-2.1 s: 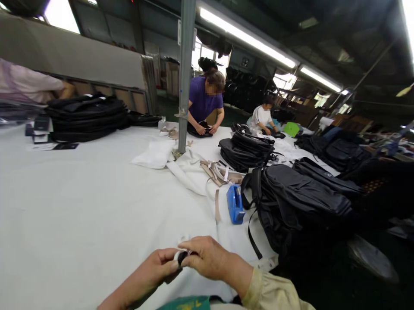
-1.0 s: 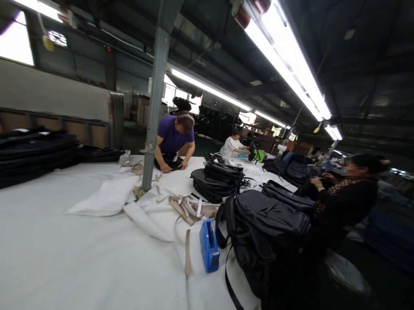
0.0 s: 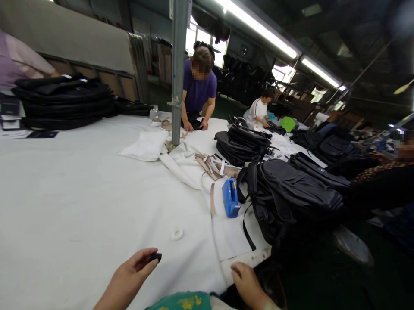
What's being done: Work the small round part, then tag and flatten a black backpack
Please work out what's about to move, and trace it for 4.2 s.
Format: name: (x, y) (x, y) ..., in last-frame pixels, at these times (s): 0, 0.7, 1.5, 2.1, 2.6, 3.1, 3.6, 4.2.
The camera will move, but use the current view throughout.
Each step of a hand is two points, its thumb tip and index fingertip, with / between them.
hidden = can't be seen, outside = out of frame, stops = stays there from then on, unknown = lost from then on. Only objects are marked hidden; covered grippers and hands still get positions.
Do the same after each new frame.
black plastic spool core: (156, 257) (142, 272) (172, 244) (164, 252) (169, 249) (172, 255) (170, 254) (164, 255)
small clear tape roll: (177, 234) (176, 237) (176, 242) (168, 249) (171, 245) (170, 250) (166, 249) (161, 251)
small clear tape roll: (177, 231) (178, 234) (181, 240) (174, 246) (174, 241) (172, 244) (167, 243) (162, 245)
left hand: (160, 259)/(157, 252) (144, 273)/(141, 272) (172, 250)/(172, 247) (162, 257)/(166, 252) (172, 253)/(169, 254) (165, 257)/(171, 238) (163, 257)/(167, 239) (160, 257)/(164, 245)
right hand: (227, 267)/(226, 266) (172, 242)/(176, 229) (178, 255)/(177, 237) (171, 262)/(170, 237) (172, 261)/(168, 236) (168, 273)/(167, 247) (175, 257)/(172, 238) (172, 256)/(166, 247)

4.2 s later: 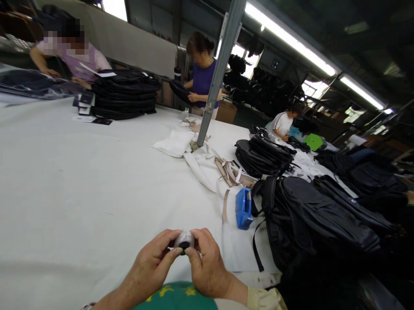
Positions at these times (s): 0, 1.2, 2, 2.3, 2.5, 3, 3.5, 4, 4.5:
black plastic spool core: (184, 246) (177, 251) (173, 243) (172, 240) (177, 243) (179, 244) (173, 238) (173, 239) (176, 237)
small clear tape roll: (184, 241) (177, 247) (176, 242) (170, 245) (173, 246) (173, 246) (172, 240) (176, 237) (178, 237)
small clear tape roll: (185, 236) (176, 241) (180, 237) (172, 240) (177, 242) (181, 243) (189, 236) (186, 235) (190, 229)
left hand: (181, 247)/(185, 237) (173, 260)/(177, 251) (173, 245)/(174, 239) (170, 245)/(176, 237) (173, 247)/(179, 238) (171, 245)/(178, 239) (172, 241)/(176, 236) (176, 244)/(171, 240) (178, 244)/(174, 233)
right hand: (191, 249)/(187, 239) (181, 253)/(176, 246) (179, 252)/(181, 243) (179, 258)/(185, 230) (171, 265)/(181, 230) (171, 264)/(177, 236) (186, 244)/(185, 231) (182, 249)/(183, 231) (187, 238)/(186, 225)

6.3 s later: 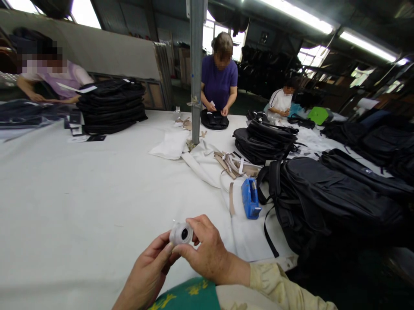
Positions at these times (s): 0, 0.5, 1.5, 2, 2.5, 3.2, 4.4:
black plastic spool core: (184, 233) (181, 240) (176, 244) (170, 243) (162, 250) (170, 249) (170, 247)
small clear tape roll: (178, 234) (174, 241) (173, 243) (172, 242) (163, 247) (170, 245) (169, 242)
small clear tape roll: (184, 233) (180, 240) (178, 238) (195, 230) hidden hidden hidden
left hand: (175, 240)/(179, 231) (171, 252)/(176, 240) (173, 245)/(174, 235) (168, 243)/(171, 236) (159, 250)/(162, 240) (167, 253)/(166, 239) (169, 250)/(167, 238)
right hand: (177, 251)/(182, 228) (170, 261)/(179, 239) (179, 245)/(180, 234) (199, 226)/(200, 224) unknown

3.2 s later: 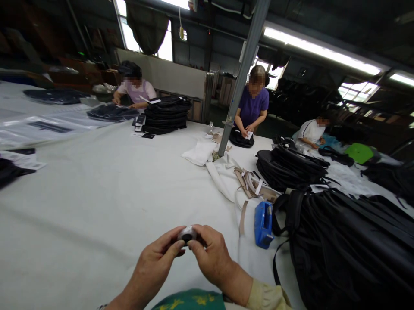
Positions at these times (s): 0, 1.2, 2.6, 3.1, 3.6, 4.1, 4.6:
black plastic spool core: (187, 238) (185, 237) (183, 238) (185, 236) (183, 241) (179, 237) (184, 231)
small clear tape roll: (188, 234) (186, 233) (179, 238) (182, 237) (181, 241) (182, 237) (178, 232)
left hand: (185, 240)/(184, 229) (184, 240)/(184, 229) (180, 244)/(179, 232) (179, 247)/(181, 230) (175, 251)/(181, 235) (179, 247)/(183, 227) (174, 243)/(176, 224)
right hand: (191, 243)/(188, 234) (188, 238)/(186, 237) (186, 250)/(193, 228) (183, 253)/(191, 228) (185, 256)/(189, 232) (182, 251)/(188, 228) (175, 244)/(183, 218)

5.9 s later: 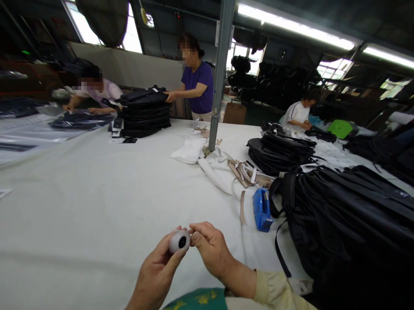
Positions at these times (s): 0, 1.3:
black plastic spool core: (182, 242) (191, 265)
small clear tape roll: (178, 241) (190, 263)
small clear tape roll: (182, 240) (193, 259)
left hand: (183, 248)/(183, 232) (184, 263)/(191, 258)
right hand: (191, 236)/(185, 233) (199, 259)/(190, 272)

